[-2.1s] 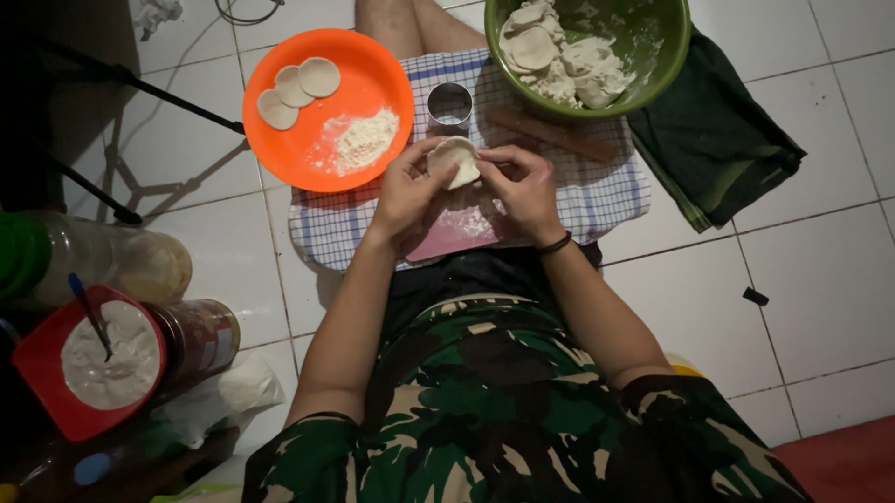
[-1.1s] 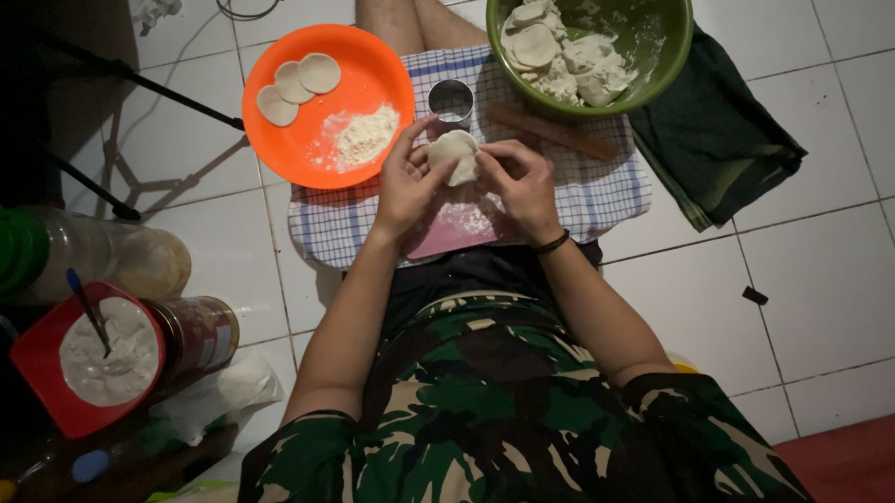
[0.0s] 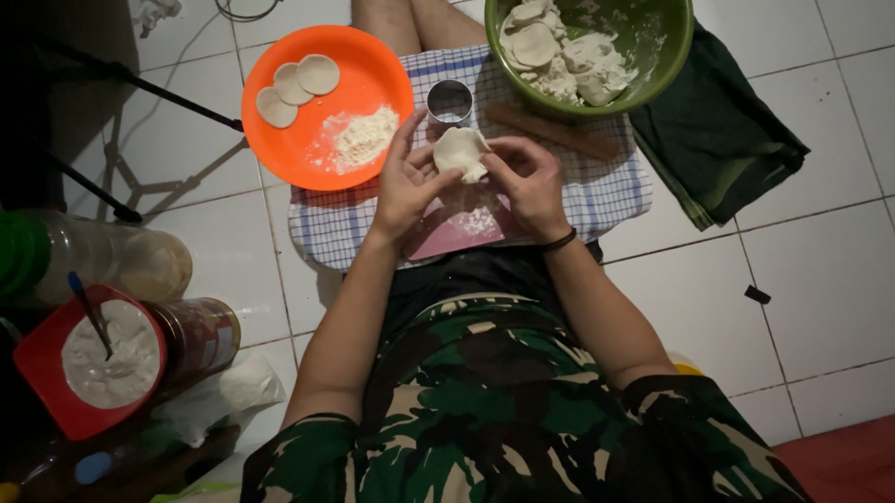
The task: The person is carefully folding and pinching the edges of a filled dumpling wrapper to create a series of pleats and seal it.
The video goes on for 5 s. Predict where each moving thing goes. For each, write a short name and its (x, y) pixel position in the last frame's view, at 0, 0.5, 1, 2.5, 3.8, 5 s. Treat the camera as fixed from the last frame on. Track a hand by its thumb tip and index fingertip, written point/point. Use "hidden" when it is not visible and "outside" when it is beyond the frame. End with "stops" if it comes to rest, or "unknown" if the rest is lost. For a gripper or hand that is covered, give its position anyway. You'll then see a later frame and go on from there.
left hand: (465, 173)/(419, 107) (463, 169)/(435, 117) (468, 176)/(447, 120) (459, 166)/(450, 136) (463, 168)/(448, 122) (469, 178)/(439, 117)

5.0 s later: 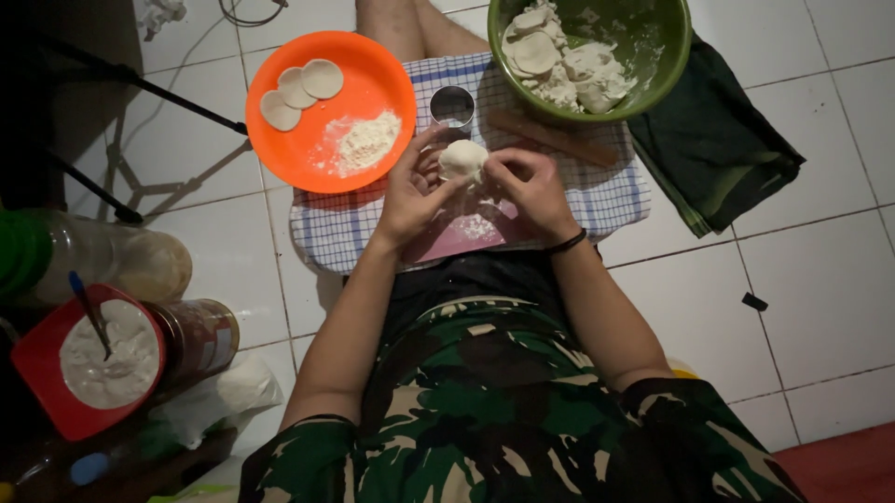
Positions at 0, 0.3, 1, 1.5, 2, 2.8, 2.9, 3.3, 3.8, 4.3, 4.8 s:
left hand: (470, 182)/(441, 122) (470, 182)/(443, 121) (472, 181)/(447, 119) (462, 169)/(436, 119) (466, 180)/(444, 125) (464, 176)/(445, 127) (466, 174)/(451, 131) (450, 154)/(443, 144) (457, 161)/(449, 146) (471, 177)/(454, 140) (471, 185)/(452, 129)
right hand: (484, 167)/(482, 165) (484, 166)/(479, 172) (490, 160)/(491, 149) (482, 165)/(482, 157) (480, 171)/(485, 154) (477, 167)/(481, 154) (483, 164)/(488, 151) (479, 168)/(479, 157) (473, 170)/(479, 155) (476, 166)/(473, 161) (476, 172)/(474, 163)

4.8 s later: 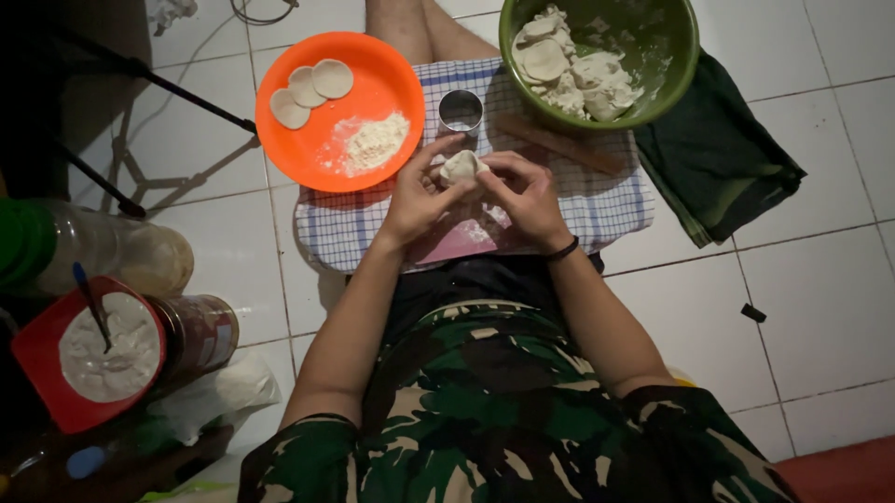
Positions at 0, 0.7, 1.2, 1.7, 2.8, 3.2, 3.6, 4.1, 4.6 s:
white dough dumpling: (460, 168) (467, 161) (471, 171) (465, 170) (471, 173) (464, 175) (473, 184) (468, 174) (476, 178)
left hand: (476, 187)/(458, 131) (468, 165)/(458, 134) (469, 179)/(465, 157) (460, 162)/(456, 149) (470, 171)/(466, 154) (466, 168)/(464, 155) (476, 185)/(472, 164) (461, 164)/(455, 150) (480, 184)/(472, 162)

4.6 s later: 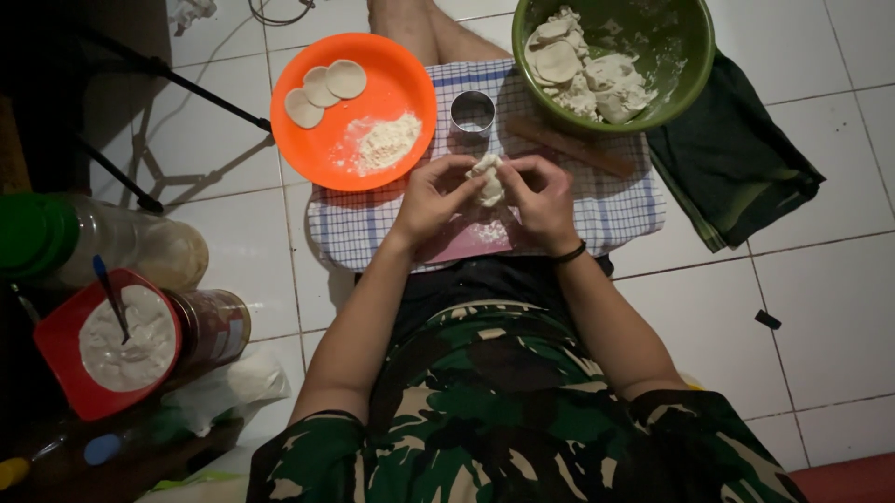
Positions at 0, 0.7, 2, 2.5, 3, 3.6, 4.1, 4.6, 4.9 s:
white dough dumpling: (488, 179) (487, 179) (477, 170) (490, 169) (485, 172) (497, 171) (493, 176) (493, 169) (492, 161)
left hand: (492, 184)/(484, 163) (480, 174)/(480, 161) (477, 174)/(473, 149) (486, 167)/(486, 168) (497, 188)/(492, 174) (480, 166)/(488, 168) (493, 187)/(488, 162) (483, 165)/(483, 160) (494, 167)/(488, 163)
right hand: (498, 167)/(502, 166) (495, 171)/(495, 164) (484, 173)/(486, 161) (490, 176)/(489, 159) (489, 175)/(484, 164) (479, 190)/(490, 148) (491, 176)/(491, 169) (491, 179)/(491, 160) (497, 164)/(495, 146)

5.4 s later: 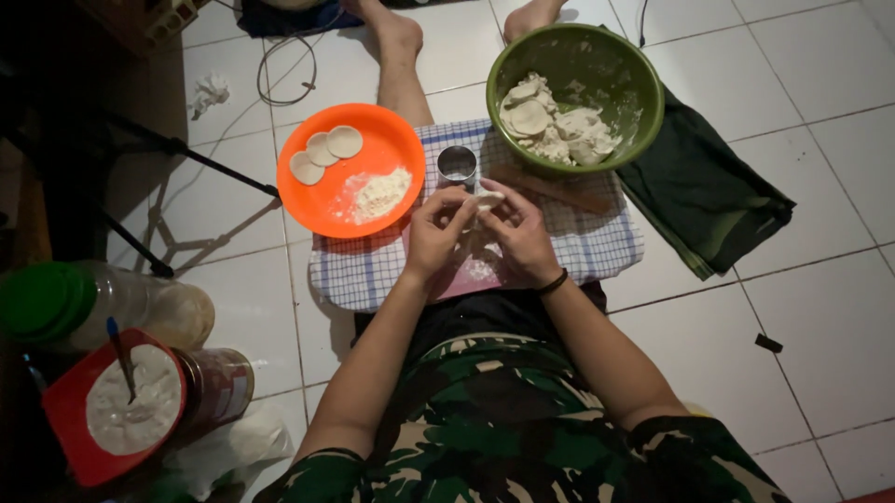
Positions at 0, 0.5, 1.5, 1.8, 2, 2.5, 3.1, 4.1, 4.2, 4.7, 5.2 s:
white dough dumpling: (487, 201) (492, 210) (471, 202) (457, 208) (461, 208) (470, 209) (476, 212) (481, 195) (480, 195) (476, 198) (469, 196)
left hand: (478, 207)/(475, 203) (483, 212)/(480, 211) (484, 205)/(477, 204) (449, 189)/(449, 187) (441, 185)/(448, 190) (450, 188)/(455, 186) (456, 195)/(464, 193) (473, 198)/(466, 187) (475, 202)/(470, 194) (459, 193)/(464, 187) (467, 200)/(460, 184)
right hand: (475, 218)/(482, 181) (480, 214)/(484, 207) (468, 233)/(462, 211) (460, 227)/(465, 199) (466, 218)/(467, 196) (475, 207)/(470, 203) (490, 203)/(482, 206) (486, 205)/(502, 173) (480, 207)/(496, 176) (486, 208)/(488, 190) (480, 220)/(472, 203)

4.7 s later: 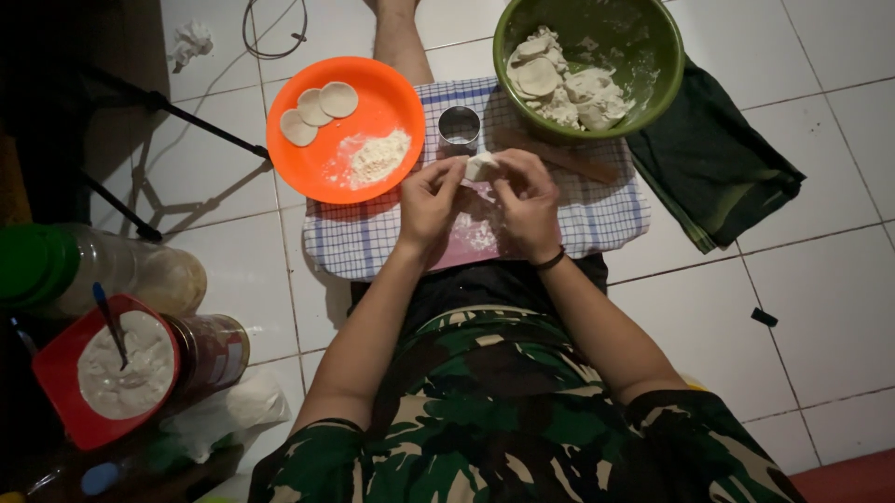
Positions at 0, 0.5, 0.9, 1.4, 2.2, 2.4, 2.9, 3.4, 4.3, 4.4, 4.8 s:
left hand: (461, 162)/(467, 156) (470, 170)/(462, 152) (478, 181)/(473, 164) (478, 179)/(472, 172) (484, 177)/(482, 165) (480, 178)/(479, 170) (490, 185)/(482, 166) (469, 169)/(472, 163) (476, 175)/(477, 173) (482, 179)/(480, 180) (484, 186)/(474, 155)
right hand: (490, 179)/(492, 159) (483, 191)/(475, 173) (474, 188)/(477, 162) (483, 184)/(480, 178) (477, 188)/(491, 145) (475, 185)/(474, 163) (492, 174)/(482, 182) (501, 168)/(485, 173) (484, 183)/(486, 175) (485, 184)/(489, 184) (498, 170)/(485, 167)

